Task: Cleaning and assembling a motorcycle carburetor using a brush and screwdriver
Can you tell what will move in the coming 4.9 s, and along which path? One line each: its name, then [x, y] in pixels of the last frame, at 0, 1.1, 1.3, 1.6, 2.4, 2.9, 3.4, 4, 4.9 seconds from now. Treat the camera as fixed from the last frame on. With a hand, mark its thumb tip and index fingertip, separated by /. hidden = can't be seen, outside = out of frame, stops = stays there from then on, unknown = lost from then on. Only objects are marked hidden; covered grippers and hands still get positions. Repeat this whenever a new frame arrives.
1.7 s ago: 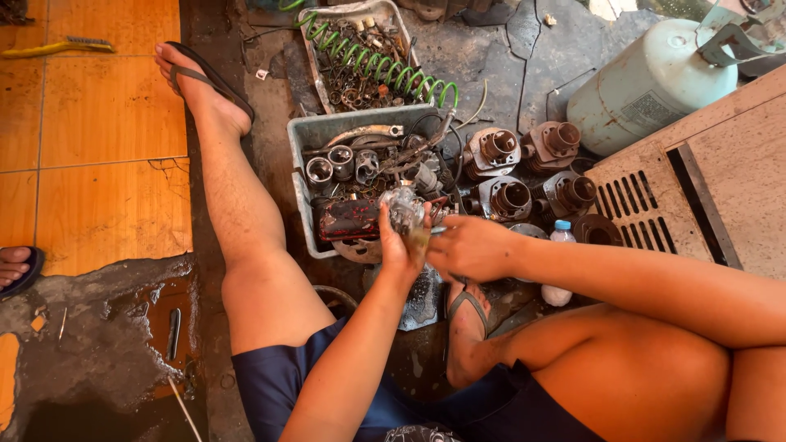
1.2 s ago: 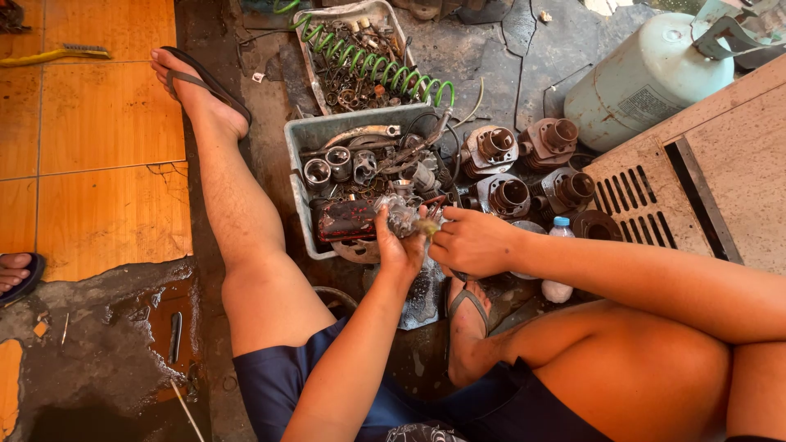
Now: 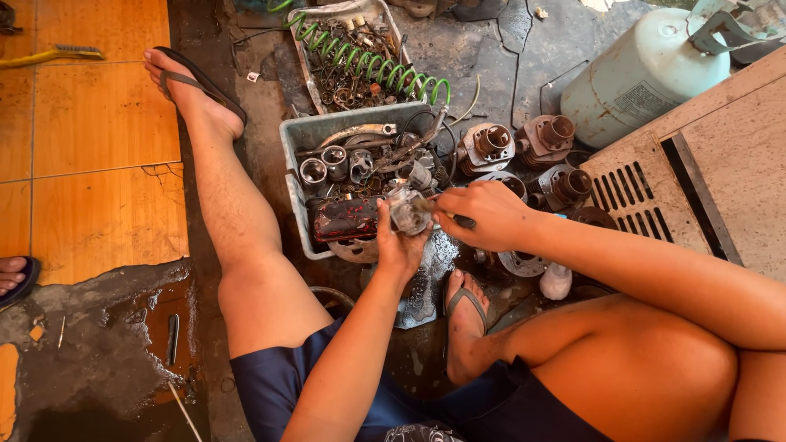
silver metal carburetor: [408, 210] [405, 206] [412, 212] [420, 219] [415, 217] [421, 220] [416, 212] [414, 219] [421, 220]
small black-handled paintbrush: [445, 212] [453, 203] [448, 210] [451, 213] [457, 201] [454, 213] [455, 208] [470, 201] [450, 226]
left hand: [379, 198]/[401, 198] [433, 219]/[395, 202] [435, 224]/[406, 204] [438, 233]/[419, 208] [432, 231]/[409, 207] [438, 234]/[418, 207] [442, 235]/[401, 192] [428, 222]/[410, 213] [440, 228]/[419, 219]
right hand: [437, 217]/[447, 223] [438, 202]/[439, 210] [440, 206]/[450, 213] [442, 213]/[450, 215] [449, 196]/[454, 205] [444, 204]/[448, 214] [444, 206]/[447, 210] [459, 195]/[462, 205] [435, 229]/[448, 231]

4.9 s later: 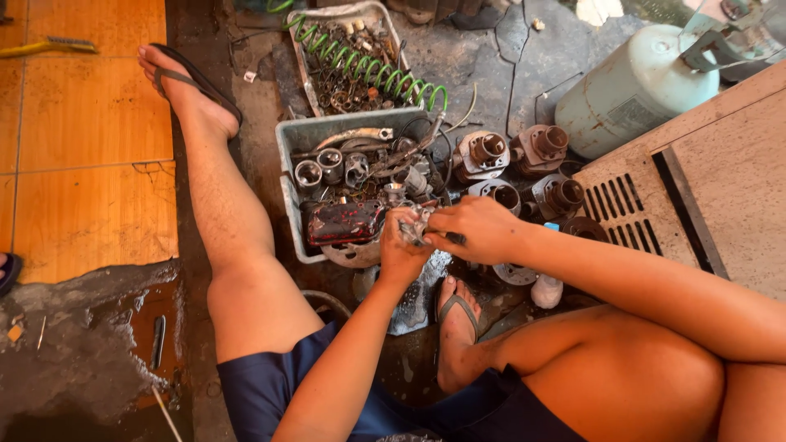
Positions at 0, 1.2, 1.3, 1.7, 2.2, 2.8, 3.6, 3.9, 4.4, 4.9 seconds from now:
silver metal carburetor: [414, 227] [389, 227] [393, 229] [403, 235] [404, 224] [415, 238] stops
small black-handled paintbrush: [443, 235] [445, 224] [442, 228] [443, 241] [477, 198] [465, 211] [462, 224] [460, 223] [472, 220] [483, 216]
left hand: [433, 236]/[412, 226] [384, 214]/[399, 216] [392, 220]/[402, 212] [408, 230]/[412, 216] [422, 231]/[397, 222] [437, 244]/[414, 230] [435, 243]/[412, 231] [434, 238]/[409, 229] [437, 238]/[413, 229] [439, 256]/[422, 238]
right hand: [428, 237]/[441, 239] [434, 220]/[434, 226] [426, 231]/[428, 231] [425, 248]/[431, 247] [471, 184]/[474, 202] [439, 218]/[436, 226] [448, 229]/[447, 226] [447, 227]/[446, 221] [447, 220]/[441, 221] [452, 233]/[455, 232]

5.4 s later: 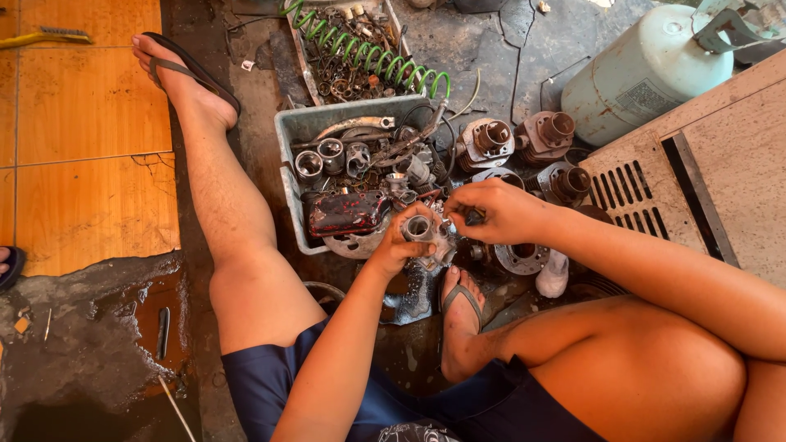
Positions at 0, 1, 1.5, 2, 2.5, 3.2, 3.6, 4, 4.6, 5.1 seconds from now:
right hand: [450, 218]/[452, 218] [460, 229]/[461, 218] [467, 238]/[457, 222] [466, 243]/[447, 221] [460, 228]/[454, 214] [463, 230]/[455, 224] [463, 238]/[451, 223] [461, 243]/[452, 222] [458, 238]/[453, 224] [461, 226]/[456, 215]

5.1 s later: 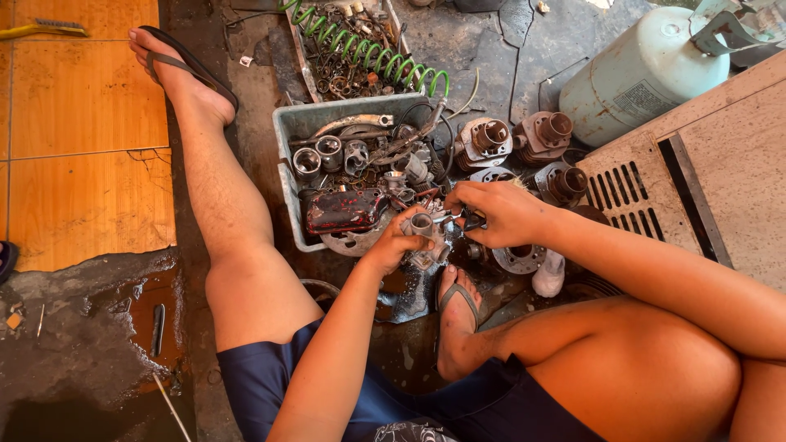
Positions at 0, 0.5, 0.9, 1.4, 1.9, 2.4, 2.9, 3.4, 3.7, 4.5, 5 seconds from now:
right hand: [460, 223]/[455, 213] [460, 233]/[453, 218] [461, 231]/[448, 216] [462, 228]/[451, 215] [461, 236]/[448, 216] [463, 222]/[452, 210] [450, 218]/[444, 209] [446, 208]/[446, 209] [443, 207]/[445, 210] [446, 208]/[444, 210] [449, 209]/[443, 199]

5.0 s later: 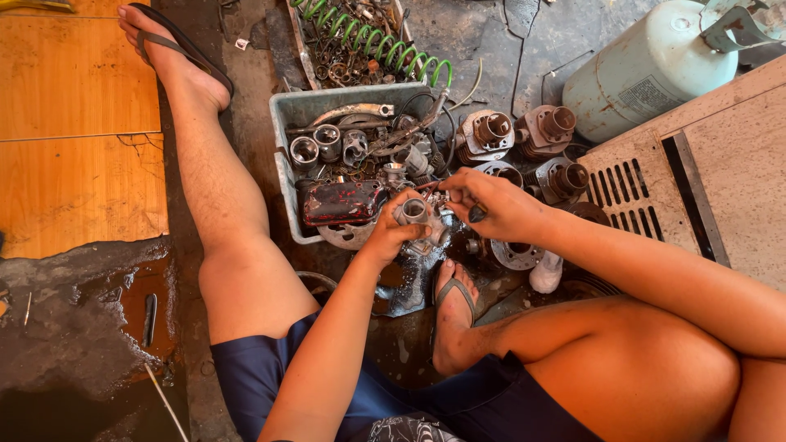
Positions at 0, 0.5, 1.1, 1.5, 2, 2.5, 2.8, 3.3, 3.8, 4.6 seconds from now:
left hand: [434, 233]/[427, 212] [435, 235]/[428, 212] [439, 221]/[413, 210] [437, 218]/[408, 212] [434, 214]/[408, 209] [441, 221]/[417, 212] [442, 226]/[420, 214] [440, 230]/[424, 213] [441, 233]/[427, 216] [432, 231]/[427, 209]
right hand: [453, 205]/[447, 195] [446, 209]/[442, 191] [448, 200]/[444, 182] [443, 197]/[437, 181] [444, 198]/[440, 186] [449, 202]/[443, 186] [442, 203]/[438, 193] [443, 201]/[430, 186] [443, 206]/[428, 196] [439, 203]/[429, 184]

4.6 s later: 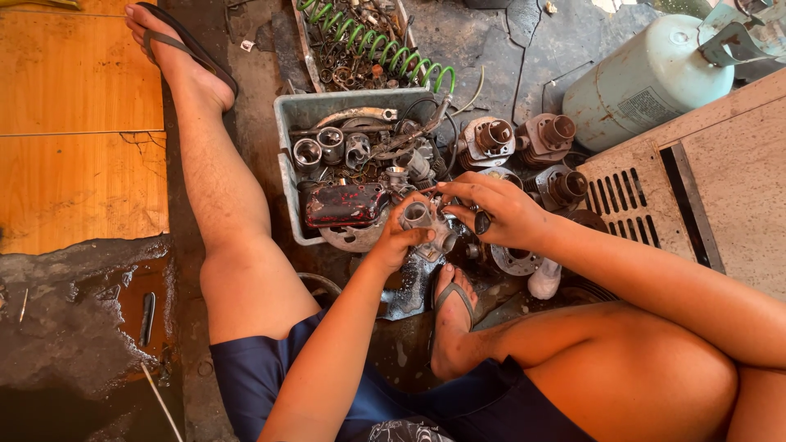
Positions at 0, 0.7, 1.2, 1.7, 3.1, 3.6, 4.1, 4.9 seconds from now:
right hand: [444, 205]/[436, 187] [445, 219]/[435, 211] [443, 218]/[428, 212] [445, 221]/[430, 215] [454, 217]/[443, 215] [456, 221]/[449, 217] [458, 224]/[454, 223] [458, 229]/[449, 222]

